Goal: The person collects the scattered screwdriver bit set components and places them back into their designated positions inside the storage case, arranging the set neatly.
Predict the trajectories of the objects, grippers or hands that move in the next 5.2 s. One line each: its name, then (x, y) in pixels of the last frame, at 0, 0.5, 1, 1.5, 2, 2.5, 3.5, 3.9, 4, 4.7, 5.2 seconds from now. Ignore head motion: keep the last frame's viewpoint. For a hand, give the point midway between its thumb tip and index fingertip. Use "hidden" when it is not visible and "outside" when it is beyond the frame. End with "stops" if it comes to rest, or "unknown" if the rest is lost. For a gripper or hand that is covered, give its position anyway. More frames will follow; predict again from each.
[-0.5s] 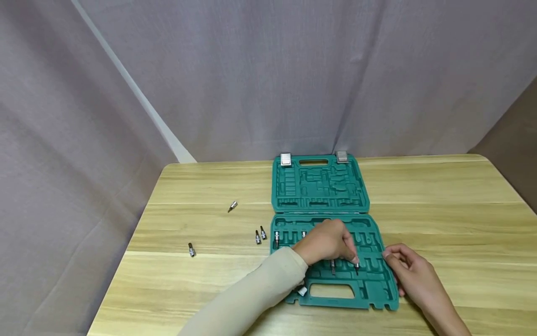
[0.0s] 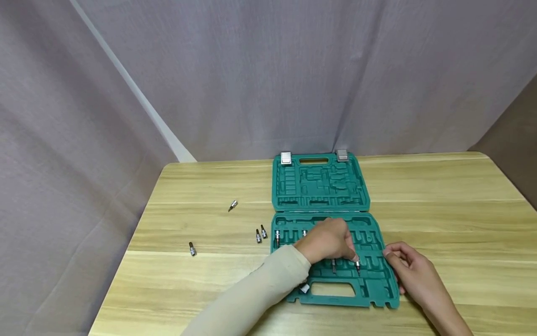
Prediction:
silver socket bit with dark tip: (258, 236) (258, 236) (258, 236) (258, 236) (258, 236) (258, 236) (257, 241) (258, 243) (258, 243) (263, 227) (295, 226)
left hand: (363, 258) (361, 258) (358, 239) (311, 223) (279, 221) (255, 229) (265, 241) (266, 244) (267, 245) (275, 231) (306, 228)

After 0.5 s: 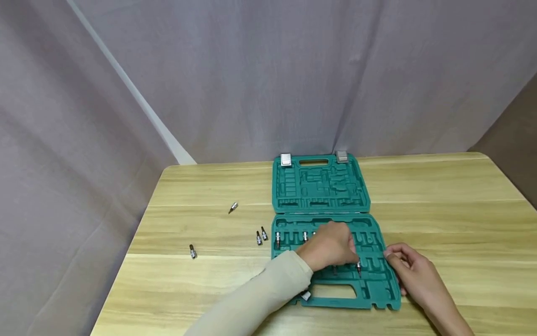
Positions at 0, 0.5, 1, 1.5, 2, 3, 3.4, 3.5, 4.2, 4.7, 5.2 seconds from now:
silver socket bit with dark tip: (259, 238) (259, 238) (259, 238) (259, 238) (259, 238) (257, 243) (258, 245) (258, 245) (263, 229) (294, 227) (315, 224)
left hand: (362, 259) (358, 240) (311, 224) (280, 222) (255, 231) (266, 242) (267, 246) (267, 247) (275, 232) (306, 230) (327, 224)

